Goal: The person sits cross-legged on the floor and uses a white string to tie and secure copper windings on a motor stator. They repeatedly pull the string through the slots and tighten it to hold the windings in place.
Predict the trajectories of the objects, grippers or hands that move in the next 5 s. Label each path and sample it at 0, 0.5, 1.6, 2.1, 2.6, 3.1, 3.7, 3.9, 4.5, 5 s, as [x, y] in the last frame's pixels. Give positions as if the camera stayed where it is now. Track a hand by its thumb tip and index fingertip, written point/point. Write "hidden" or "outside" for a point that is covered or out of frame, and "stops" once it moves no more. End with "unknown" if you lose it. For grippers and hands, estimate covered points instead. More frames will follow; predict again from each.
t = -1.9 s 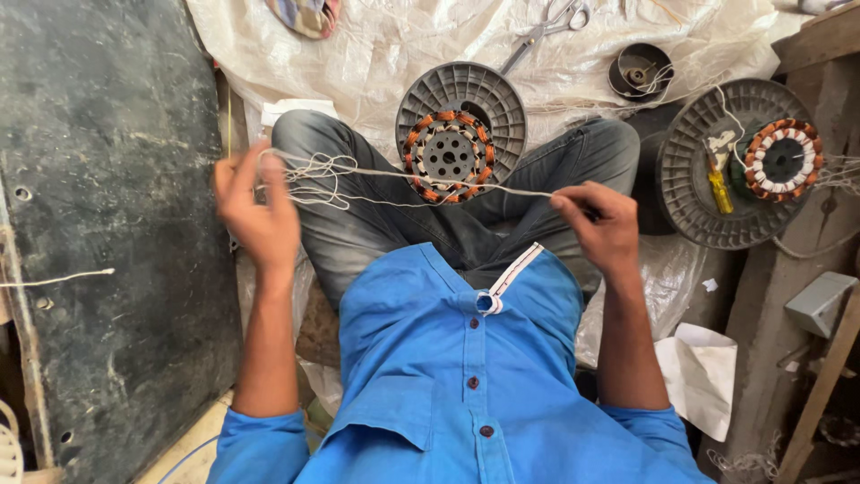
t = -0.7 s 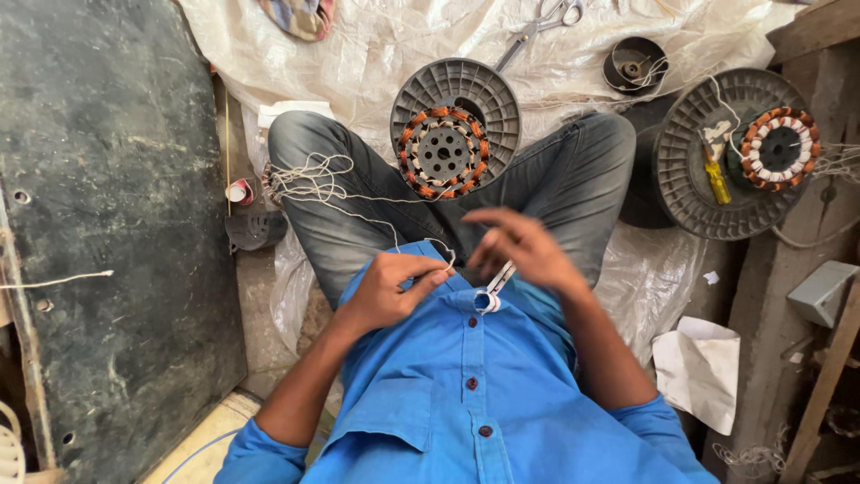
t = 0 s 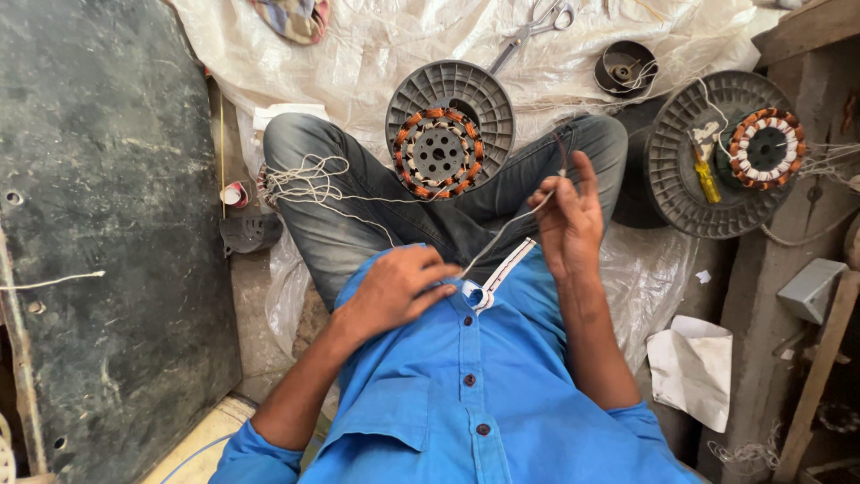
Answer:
white string: [332, 194] [329, 196] [325, 194] [322, 197] [315, 193] [315, 197] [318, 193] [319, 194] [331, 206] [340, 206]
left hand: [451, 291]/[451, 271] [449, 231]/[447, 211] [441, 211]/[432, 204] [434, 207]/[432, 202] [431, 210]/[426, 200] [426, 204]/[420, 196] [451, 207]/[452, 195] [453, 206]/[450, 193] [460, 250]/[459, 245] [424, 241]/[440, 246]
right hand: [563, 188]/[566, 168] [487, 222]/[474, 214] [469, 215]/[474, 206] [466, 181]/[470, 179] [459, 159]/[460, 156] [444, 160]/[447, 152] [442, 173]/[447, 165] [444, 173]/[448, 161] [430, 327]/[419, 304] [531, 220]/[514, 212]

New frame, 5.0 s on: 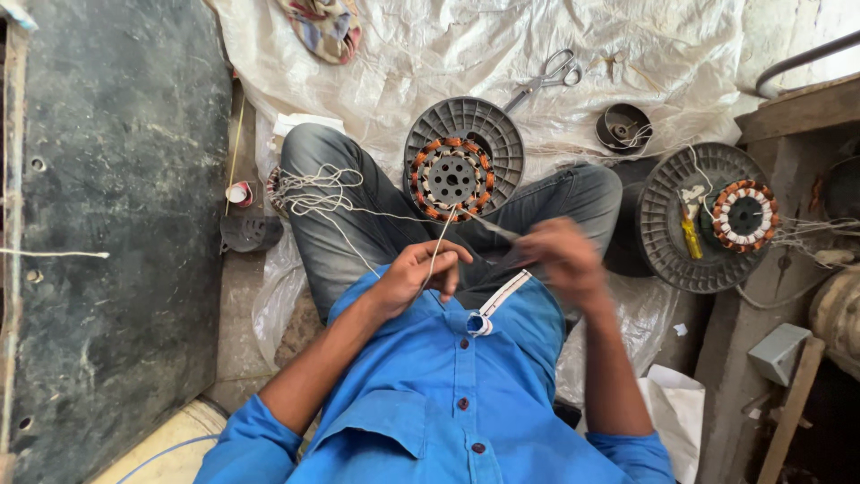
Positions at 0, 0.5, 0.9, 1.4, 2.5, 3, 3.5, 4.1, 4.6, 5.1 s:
white string: [370, 212] [395, 222] [471, 210] [478, 205] [489, 224] [506, 211] [539, 206] [571, 197] [623, 219] [633, 229]
left hand: [448, 256]/[462, 263] [454, 248]/[462, 253] [441, 244]/[445, 243] [455, 244]/[456, 238] [455, 239]/[453, 233] [451, 240]/[448, 233] [444, 234]/[439, 228] [439, 237]/[437, 228] [448, 240]/[446, 233] [447, 235]/[446, 228]
right hand: [549, 248]/[535, 239] [489, 245]/[489, 230] [667, 190]/[678, 177] [627, 201]/[612, 198] [497, 240]/[497, 232] [530, 218]/[545, 196] [650, 193]/[666, 180] [673, 188]/[670, 187] [541, 233]/[534, 231] [505, 235]/[522, 216]

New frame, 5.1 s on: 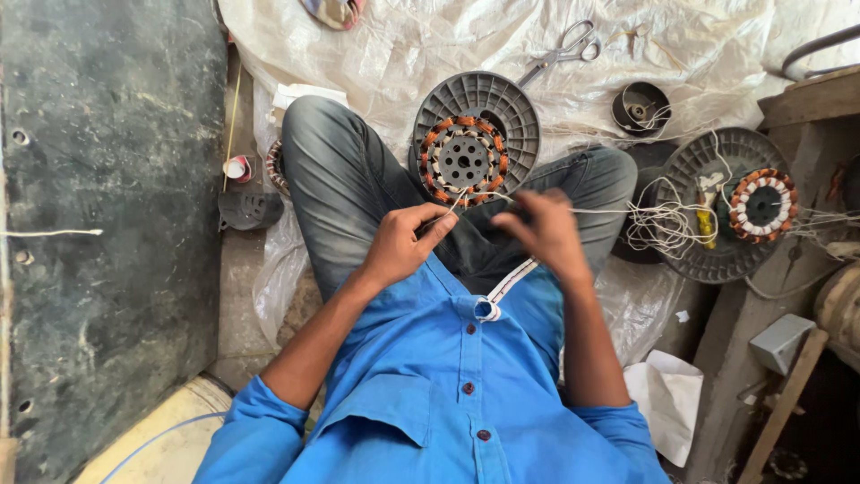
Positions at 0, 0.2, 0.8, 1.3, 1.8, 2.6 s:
left hand: [451, 221]/[450, 212] [442, 220]/[443, 210] [439, 190]/[447, 191] [448, 191]/[449, 174] [458, 211]/[453, 193] [458, 211]/[466, 187]
right hand: [508, 220]/[526, 202] [584, 196]/[576, 195] [462, 213]/[455, 199] [474, 219]/[475, 211] [471, 183]/[471, 176] [468, 158]/[476, 153]

